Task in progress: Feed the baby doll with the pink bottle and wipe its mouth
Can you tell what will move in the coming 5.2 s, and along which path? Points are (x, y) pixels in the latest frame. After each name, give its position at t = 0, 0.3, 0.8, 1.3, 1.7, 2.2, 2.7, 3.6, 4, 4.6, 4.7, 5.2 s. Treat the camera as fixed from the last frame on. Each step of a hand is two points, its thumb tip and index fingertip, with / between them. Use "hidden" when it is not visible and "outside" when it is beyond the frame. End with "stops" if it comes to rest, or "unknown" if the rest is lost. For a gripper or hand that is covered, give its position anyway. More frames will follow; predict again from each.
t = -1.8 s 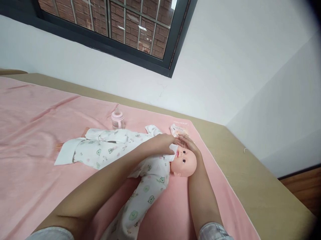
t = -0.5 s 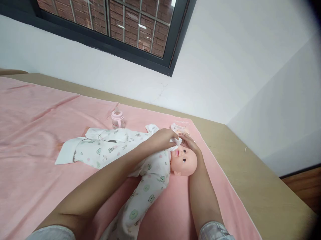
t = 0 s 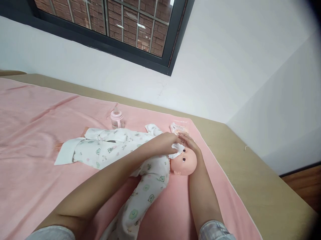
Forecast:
white wipe: (177, 149) (177, 148) (174, 146) (175, 151) (175, 150) (173, 146) (175, 145) (178, 149) (178, 147) (173, 128) (173, 128) (174, 131)
left hand: (175, 151)/(173, 150) (173, 148)/(172, 149) (171, 148)/(171, 149) (173, 153)/(170, 151) (173, 151)/(169, 149) (171, 149)/(169, 148) (173, 146)/(172, 149) (176, 149)/(180, 150) (176, 147)/(180, 149) (170, 129)/(174, 131) (169, 128)/(172, 129) (164, 124)/(166, 122)
right hand: (180, 135)/(180, 133) (180, 135)/(179, 133) (180, 135)/(179, 133) (180, 135)/(179, 133) (180, 135)/(179, 133) (180, 135)/(179, 133) (180, 135)/(180, 133) (180, 135)/(179, 133) (180, 135)/(179, 134) (187, 128)/(184, 127) (190, 126)/(185, 126) (181, 129)/(178, 131)

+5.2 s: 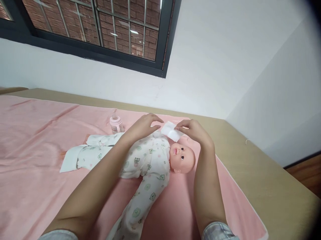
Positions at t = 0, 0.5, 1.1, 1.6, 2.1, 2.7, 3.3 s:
white wipe: (172, 131) (185, 135) (179, 128) stops
pink baby bottle: (116, 125) (116, 125) (116, 125) (116, 125) (116, 123) (125, 113) (163, 124)
clear bottle cap: hidden hidden hidden (189, 140) (189, 140) (193, 134) (183, 114)
left hand: (160, 125)/(163, 123) (133, 110)/(137, 108) (120, 107)/(124, 106) (112, 125)/(107, 106) (116, 130)/(117, 121) (128, 117)/(123, 103) (161, 132)/(165, 114)
right hand: (177, 129)/(175, 130) (189, 133)/(185, 131) (187, 129)/(187, 125) (194, 135)/(195, 132) (191, 136)/(195, 133) (189, 136)/(199, 129) (180, 117)/(185, 105)

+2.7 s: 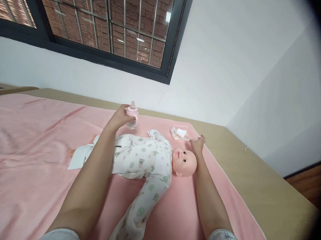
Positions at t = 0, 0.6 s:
pink baby bottle: (132, 116) (169, 128)
clear bottle cap: (195, 139) (188, 120)
left hand: (135, 119)/(131, 107) (166, 135)/(171, 119)
right hand: (191, 141)/(201, 135) (186, 122)/(190, 112)

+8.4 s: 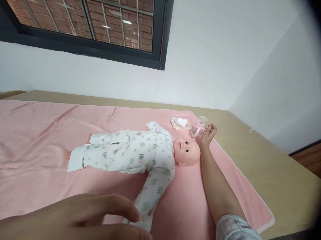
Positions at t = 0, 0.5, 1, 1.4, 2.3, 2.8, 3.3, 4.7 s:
pink baby bottle: (198, 128) (198, 126) (200, 125) (202, 112) (169, 117) (148, 110) (126, 118) hidden
clear bottle cap: (203, 121) (202, 122) (204, 121) (211, 104) (180, 109) (209, 105) (196, 131) (195, 134)
right hand: (210, 127)/(211, 125) (195, 127)/(210, 121) (196, 127)/(212, 119) (199, 115)/(220, 101) (169, 118)/(183, 100) (199, 108)/(219, 96) (194, 135)/(199, 127) (197, 128)/(200, 127)

